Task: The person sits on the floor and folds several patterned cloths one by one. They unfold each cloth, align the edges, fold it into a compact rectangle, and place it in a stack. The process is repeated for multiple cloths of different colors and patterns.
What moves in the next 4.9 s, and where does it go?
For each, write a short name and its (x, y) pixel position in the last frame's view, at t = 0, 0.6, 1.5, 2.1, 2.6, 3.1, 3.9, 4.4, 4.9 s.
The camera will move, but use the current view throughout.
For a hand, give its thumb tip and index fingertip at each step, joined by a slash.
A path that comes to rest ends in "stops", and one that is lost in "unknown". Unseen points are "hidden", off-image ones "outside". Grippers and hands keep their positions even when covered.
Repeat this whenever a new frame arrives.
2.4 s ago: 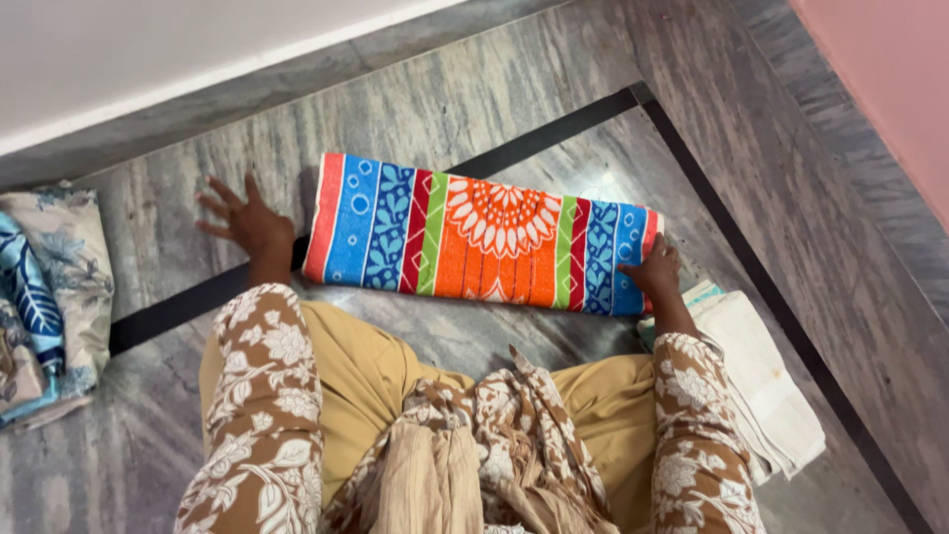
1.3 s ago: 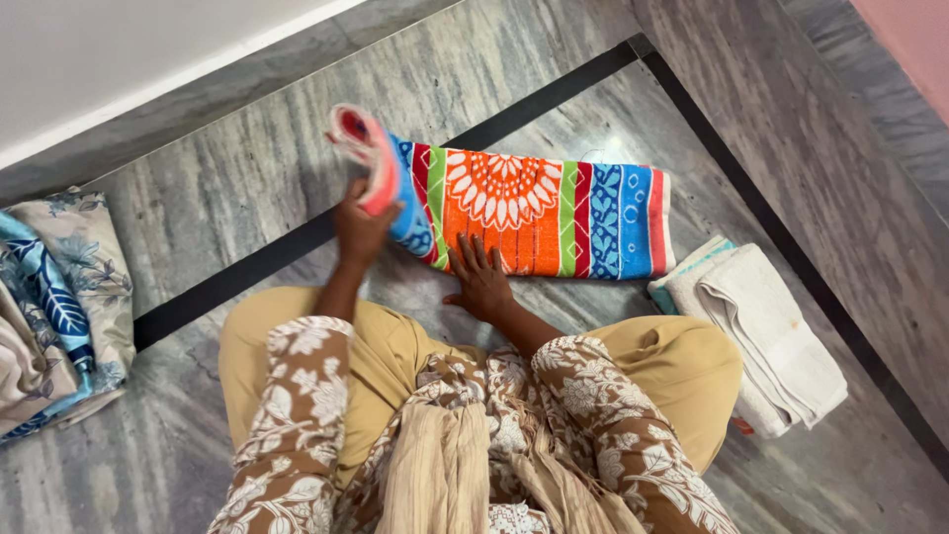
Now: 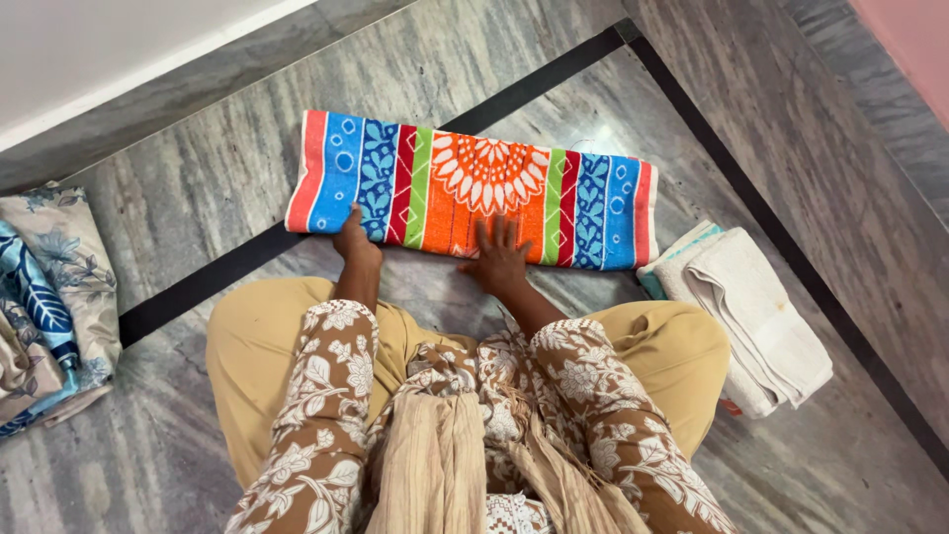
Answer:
orange and blue striped floral towel: (474, 193) (419, 199) (473, 191) (478, 202) (474, 195) (466, 179) (472, 74) (474, 65) (471, 80)
left hand: (351, 200)/(345, 201) (324, 179)/(302, 163) (486, 297)/(487, 269) (451, 257)/(438, 239) (446, 259)/(434, 253) (439, 281)/(439, 232) (448, 168)/(440, 129) (445, 160)/(438, 118) (454, 237)/(448, 209)
right hand: (455, 272)/(477, 218) (428, 284)/(439, 232) (521, 190)/(523, 174) (552, 225)/(562, 234) (539, 241)/(544, 249) (490, 250)/(520, 210) (482, 164)/(515, 122) (495, 154)/(516, 117) (581, 198)/(600, 171)

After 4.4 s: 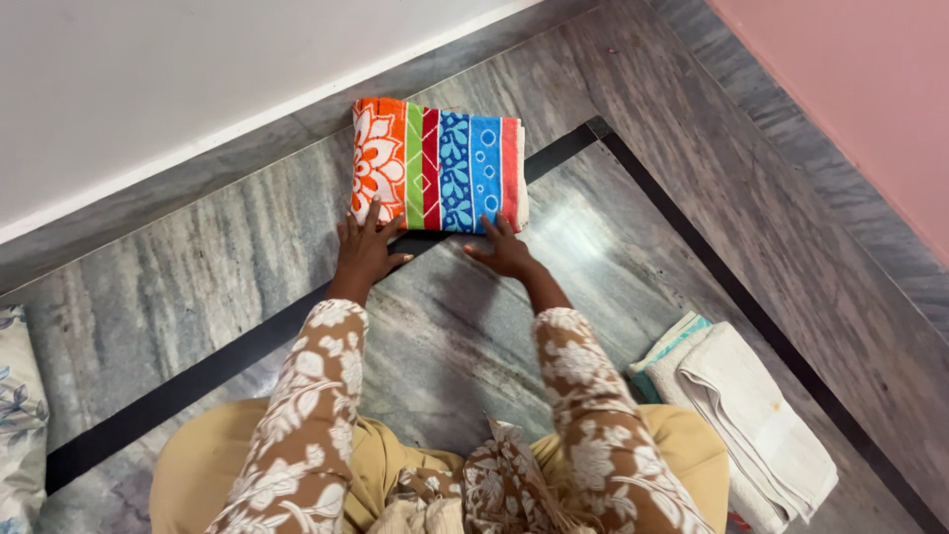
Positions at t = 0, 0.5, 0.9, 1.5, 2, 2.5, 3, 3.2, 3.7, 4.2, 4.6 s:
off-white towel: (747, 424) (747, 424) (779, 397) (797, 404) (471, 329) (447, 312) (422, 336) (420, 334) (414, 324) (435, 313) (434, 317)
left hand: (410, 263)/(401, 219) (421, 355)/(414, 320) (427, 378)/(415, 338) (433, 382)/(421, 347) (368, 329)/(361, 317) (478, 394)/(479, 351) (319, 391)/(297, 356) (373, 370)/(330, 307) (340, 316)/(320, 308) (320, 306)/(281, 291) (329, 299)/(273, 287)
right hand: (465, 254)/(485, 213) (560, 302)/(578, 270) (671, 334)/(736, 316) (776, 316)/(777, 304) (525, 440)/(506, 408) (479, 361)/(490, 334) (467, 376)/(474, 344) (426, 393)/(424, 354) (470, 350)/(463, 337) (586, 314)/(596, 309) (539, 334)/(546, 314)

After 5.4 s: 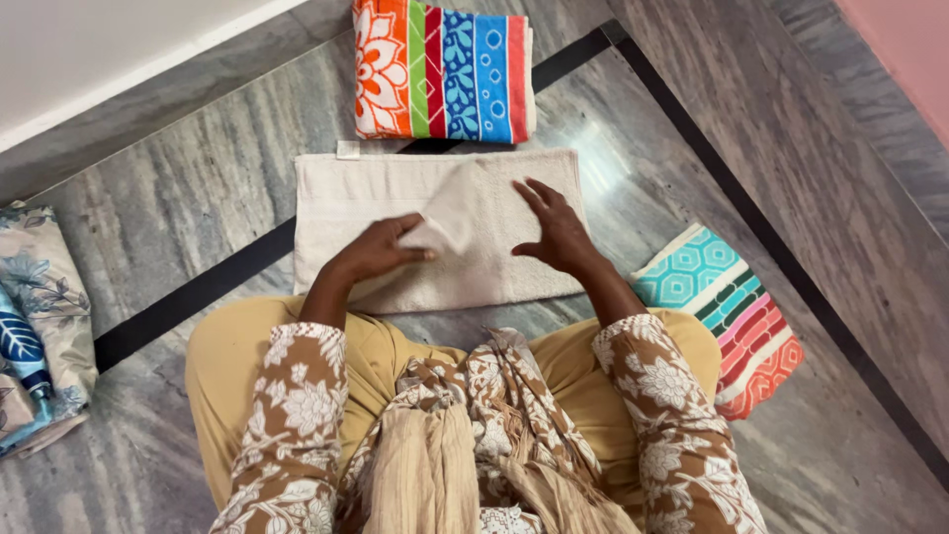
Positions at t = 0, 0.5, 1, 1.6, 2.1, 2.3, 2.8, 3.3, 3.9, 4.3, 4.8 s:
off-white towel: (440, 230) (435, 240) (438, 229) (430, 228) (381, 253) (366, 253) (448, 228) (462, 145) (462, 233) (466, 212) (463, 214)
left hand: (424, 255)/(421, 230) (292, 234)/(296, 222) (295, 202)/(266, 188) (426, 236)/(422, 217) (187, 195)/(182, 196) (120, 211)/(121, 218) (210, 147)/(219, 143) (103, 172)/(111, 152) (291, 263)/(293, 264) (331, 197)/(326, 193) (324, 219)/(325, 216)
right hand: (515, 255)/(515, 189) (544, 252)/(548, 236) (569, 218)/(576, 212) (486, 286)/(485, 238) (523, 287)/(522, 260) (543, 260)/(552, 244) (629, 191)/(655, 172) (846, 165)/(837, 154) (648, 289)/(650, 272) (611, 213)/(612, 205) (606, 226)/(607, 221)

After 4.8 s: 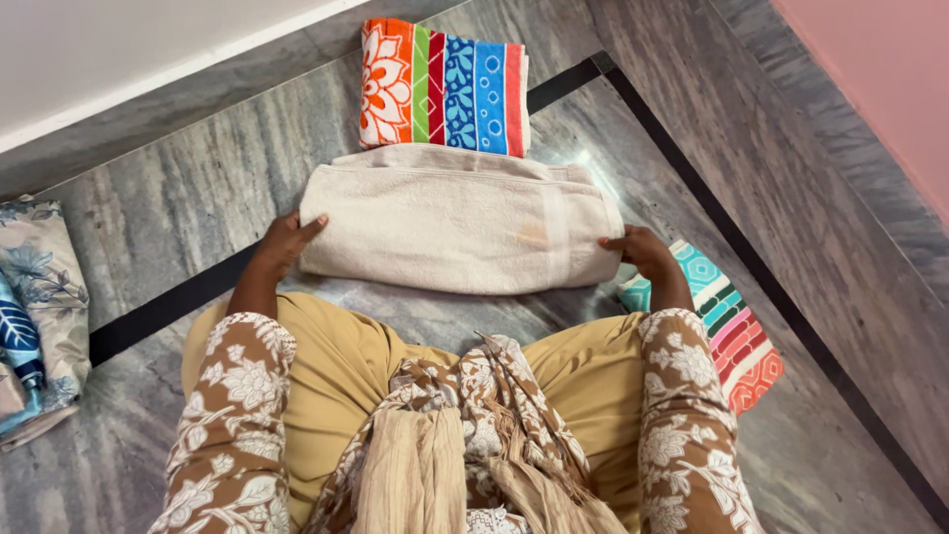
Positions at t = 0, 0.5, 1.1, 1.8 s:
off-white towel: (463, 223) (463, 199) (464, 220) (468, 228)
left hand: (326, 221)/(327, 219) (298, 199)/(274, 180) (324, 289)/(326, 252) (311, 186)/(308, 179)
right hand: (602, 240)/(602, 236) (640, 223)/(651, 208) (613, 294)/(600, 259) (631, 219)/(625, 225)

